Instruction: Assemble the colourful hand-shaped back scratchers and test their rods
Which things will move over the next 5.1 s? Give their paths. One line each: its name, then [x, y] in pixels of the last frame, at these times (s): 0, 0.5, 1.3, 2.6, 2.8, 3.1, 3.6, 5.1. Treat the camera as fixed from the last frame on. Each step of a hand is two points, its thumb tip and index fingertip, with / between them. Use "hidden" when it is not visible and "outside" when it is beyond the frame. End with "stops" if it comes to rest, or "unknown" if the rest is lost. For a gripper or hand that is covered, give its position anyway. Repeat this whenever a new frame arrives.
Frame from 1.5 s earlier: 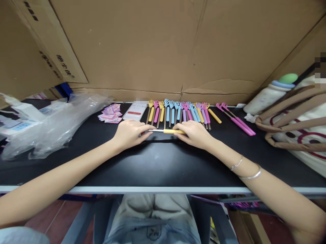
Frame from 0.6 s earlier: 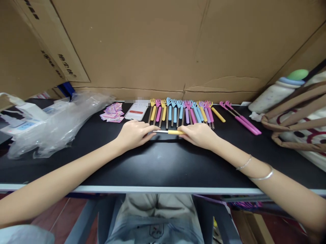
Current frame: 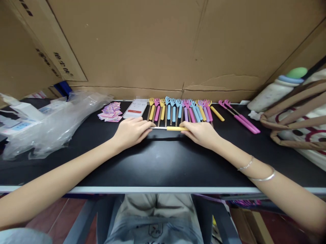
right hand: [182, 131]/[182, 128] [182, 131]/[181, 130] [180, 134]/[179, 135] [186, 128]/[185, 129] [184, 129]/[185, 130] [185, 127]/[186, 131] [184, 132]/[183, 132] [183, 131]/[187, 135]

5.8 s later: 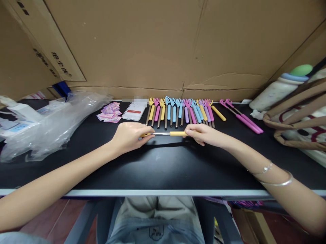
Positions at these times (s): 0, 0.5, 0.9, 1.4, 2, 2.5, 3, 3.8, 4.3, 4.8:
left hand: [153, 134]/[151, 134] [157, 138]/[155, 133] [156, 139]/[156, 135] [156, 138]/[154, 135] [156, 140]/[154, 135] [154, 139]/[154, 135] [151, 141]/[151, 136] [146, 143]/[148, 135] [144, 141]/[146, 135] [146, 138]/[147, 135]
right hand: [183, 132]/[188, 139] [179, 140]/[178, 136] [178, 141]/[171, 137] [180, 138]/[178, 135] [180, 139]/[181, 140] [180, 138]/[180, 137] [182, 139]/[182, 138] stops

